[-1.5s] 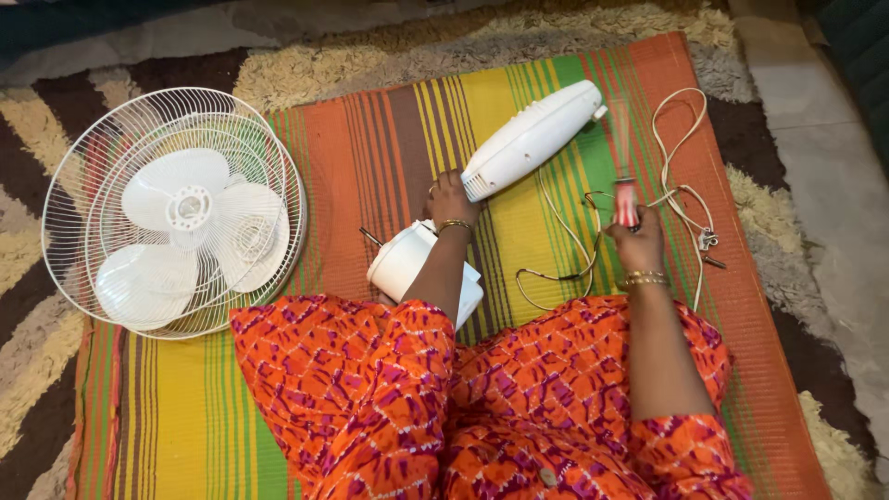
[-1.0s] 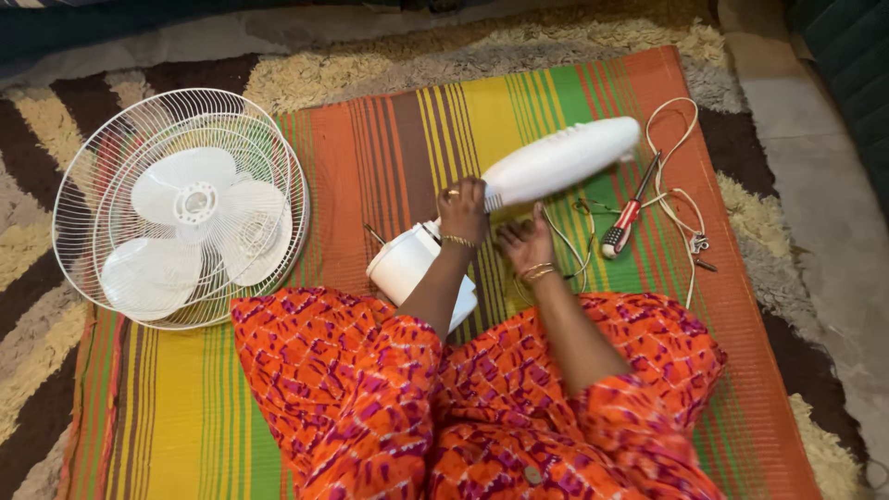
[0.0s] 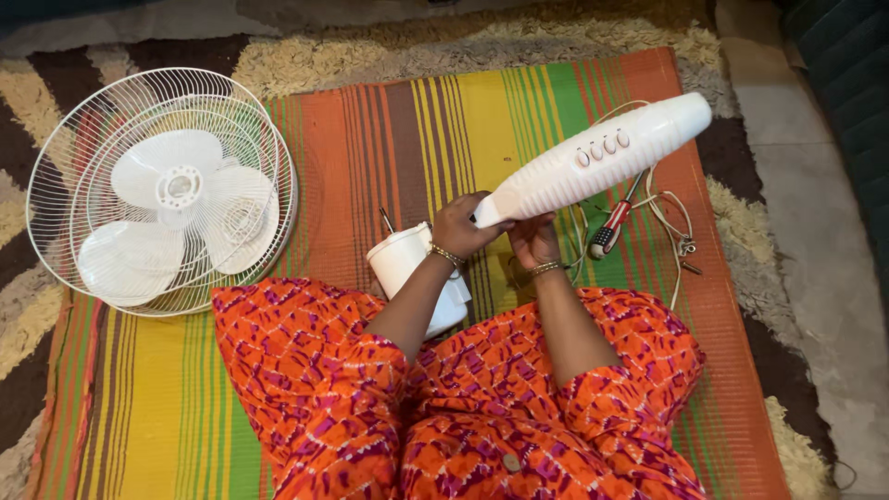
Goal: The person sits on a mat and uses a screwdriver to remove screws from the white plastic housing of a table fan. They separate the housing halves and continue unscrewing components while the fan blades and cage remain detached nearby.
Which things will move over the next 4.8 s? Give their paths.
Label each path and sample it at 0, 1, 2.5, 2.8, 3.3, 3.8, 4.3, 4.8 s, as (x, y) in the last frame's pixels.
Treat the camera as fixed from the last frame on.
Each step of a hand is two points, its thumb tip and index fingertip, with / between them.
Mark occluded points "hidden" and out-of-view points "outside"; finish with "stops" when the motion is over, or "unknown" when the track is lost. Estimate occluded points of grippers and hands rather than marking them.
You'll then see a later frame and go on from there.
white plastic fan stand housing with buttons: (597, 158) (571, 181) (529, 174) (514, 171) (498, 161) stops
red-handled screwdriver: (618, 214) (618, 214) (618, 214) (618, 214) (618, 214) (642, 210) (663, 225) (642, 233)
white fan motor unit: (415, 275) (427, 293) (374, 225) (374, 225) (374, 225) (365, 219) (347, 245) (353, 234)
left hand: (511, 226)/(489, 197) (439, 233)/(422, 199) (343, 183)/(338, 187) (338, 180)/(332, 187) (335, 165)/(311, 160) (415, 245)/(417, 214) (384, 265)/(383, 256) (442, 297)/(445, 279)
right hand: (553, 218)/(531, 196) (541, 206)/(524, 193) (477, 155)/(469, 159) (462, 160)/(462, 164) (535, 193)/(554, 173) (609, 235)/(642, 229) (640, 222)/(643, 225) (617, 240)/(628, 243)

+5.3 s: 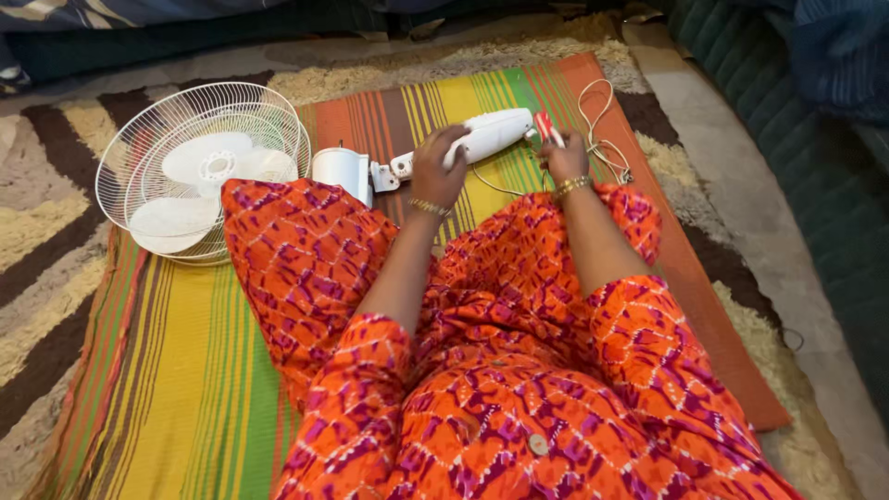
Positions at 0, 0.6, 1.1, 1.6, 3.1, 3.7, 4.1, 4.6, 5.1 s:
red-handled screwdriver: (545, 125) (589, 55) (558, 99) (556, 53) (554, 22) (555, 16) (548, 20) (531, 17) (527, 24)
left hand: (463, 145)/(466, 127) (489, 94)/(493, 79) (480, 109)/(472, 92) (464, 150)/(461, 143) (455, 125)/(451, 94) stops
right hand: (543, 147)/(556, 131) (593, 61)/(608, 42) (565, 103)/(575, 98) (561, 79)/(569, 84) (577, 80)/(579, 75) (574, 78)/(580, 76) (563, 80)/(569, 82) (535, 71)/(557, 77) (539, 89)/(553, 76)

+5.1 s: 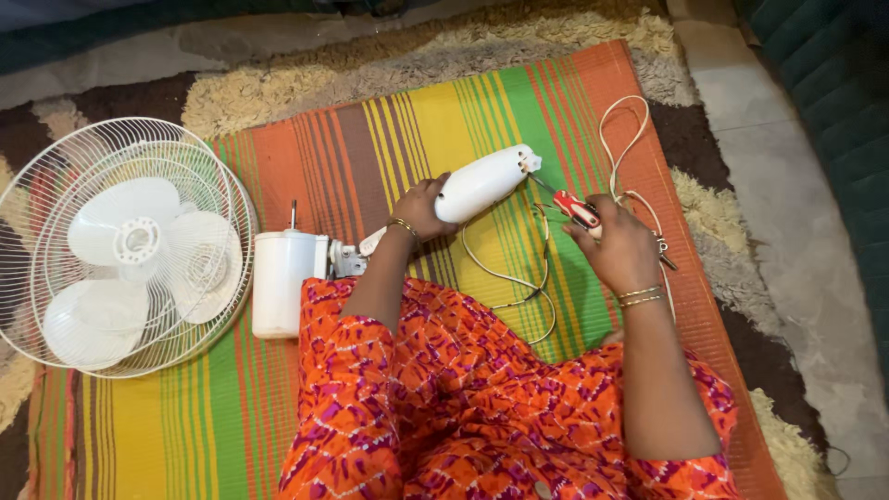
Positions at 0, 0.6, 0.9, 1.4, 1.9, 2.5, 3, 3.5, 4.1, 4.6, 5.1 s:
white plastic fan stand housing with buttons: (469, 190) (472, 178) (433, 200) (435, 202) (436, 206) (435, 202) (429, 202) (433, 202) stops
red-handled screwdriver: (565, 201) (572, 173) (565, 178) (570, 175) (573, 175) (563, 179) (563, 172) (563, 170) (571, 178) (565, 190) (560, 190)
left hand: (454, 232)/(446, 173) (487, 207)/(462, 156) (507, 185)/(480, 153) (506, 192)/(485, 156) stops
right hand: (569, 229)/(590, 208) (580, 181)/(614, 166) (580, 184)/(605, 185) (593, 189)/(589, 176) (598, 164)/(609, 174) (584, 206)/(572, 192) (561, 177)/(621, 136) (575, 191)/(575, 180) (583, 188)/(587, 183) (594, 171)/(595, 175) (576, 212)/(570, 199)

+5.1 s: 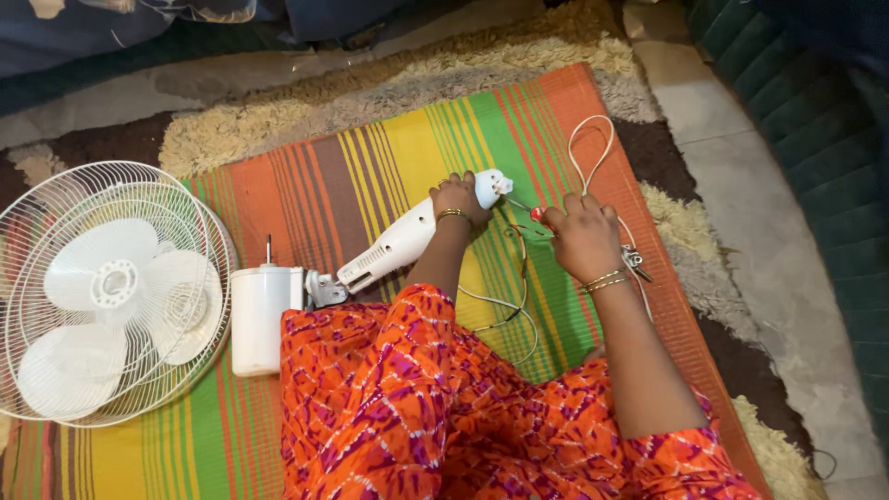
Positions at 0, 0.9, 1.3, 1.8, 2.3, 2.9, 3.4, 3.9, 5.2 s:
white plastic fan stand housing with buttons: (421, 228) (416, 227) (413, 228) (416, 227) (417, 229) (418, 230) (418, 232) (424, 262) (419, 257)
red-handled screwdriver: (538, 214) (542, 225) (538, 200) (525, 203) (544, 205) (581, 175) (546, 184) (549, 200) (549, 200)
left hand: (489, 215)/(466, 182) (486, 212)/(473, 173) (484, 216)/(474, 173) (486, 214)/(477, 175) (486, 218)/(475, 176) (492, 217)/(474, 185) (494, 239)/(491, 185) (465, 287)/(463, 234) (461, 277)/(456, 226)
right hand: (555, 234)/(549, 221) (538, 234)/(558, 214) (546, 209)/(579, 186) (544, 224)/(532, 210) (551, 210)/(570, 189) (592, 194)/(604, 182) (540, 204)/(539, 205) (499, 252)/(490, 239) (513, 255)/(497, 238)

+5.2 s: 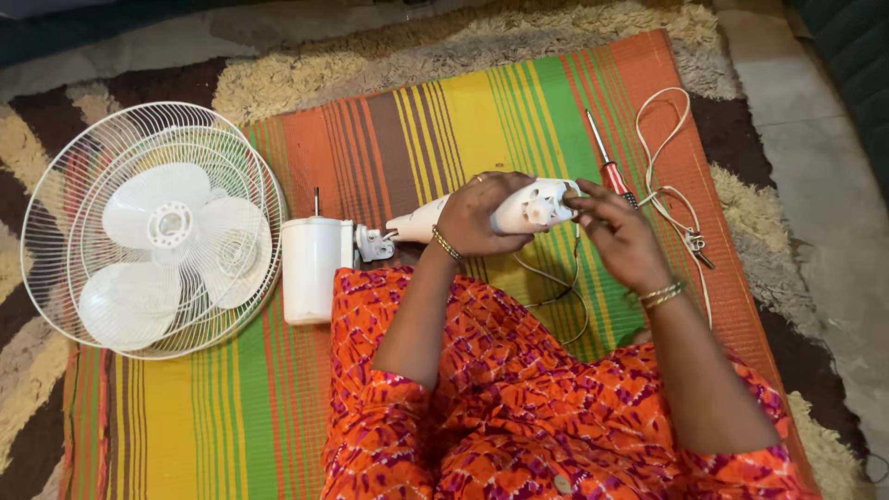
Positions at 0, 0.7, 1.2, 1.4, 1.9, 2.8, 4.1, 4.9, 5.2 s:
left hand: (528, 238)/(530, 185) (528, 218)/(517, 166) (538, 244)/(528, 234) (532, 248)/(536, 246) (540, 265)/(556, 241) (546, 291)/(560, 253) (495, 303)/(480, 280) (421, 270)/(415, 262) (407, 243)/(398, 235)
right hand: (583, 220)/(568, 201) (544, 249)/(558, 206) (584, 230)/(572, 217) (581, 231)/(572, 211) (589, 209)/(579, 194) (585, 201)/(590, 193) (569, 250)/(574, 239) (552, 257)/(559, 253) (541, 264)/(549, 260)

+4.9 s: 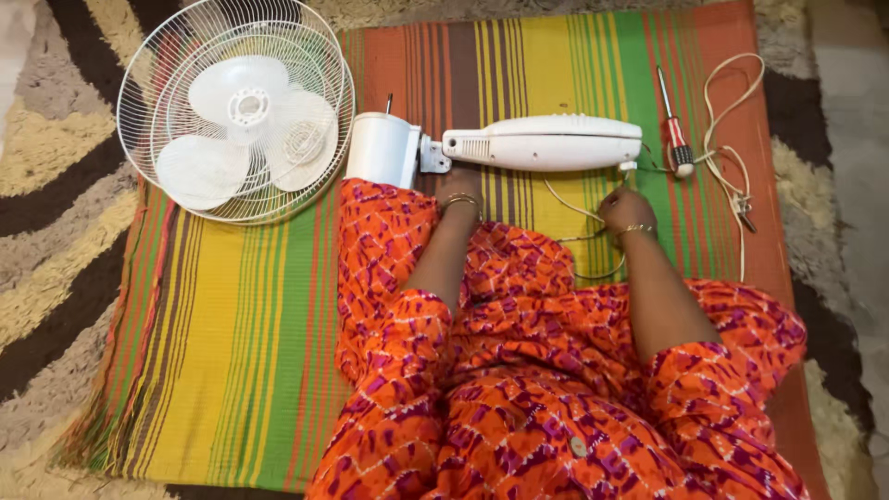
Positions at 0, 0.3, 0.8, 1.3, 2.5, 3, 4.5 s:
white plastic fan stand housing with buttons: (545, 143) (545, 143) (545, 143) (545, 143) (556, 132) (558, 124) (573, 142)
left hand: (473, 198)/(466, 192) (460, 176)/(453, 169) (462, 179)/(451, 175) (551, 199)/(547, 186) (508, 168)/(528, 115) (507, 157)/(528, 115) (543, 178)/(528, 120)
right hand: (600, 205)/(607, 204) (587, 213)/(595, 211) (591, 200)/(597, 198) (575, 196)/(567, 201) (582, 200)/(575, 206) (579, 208)/(570, 211) (583, 154)/(597, 145)

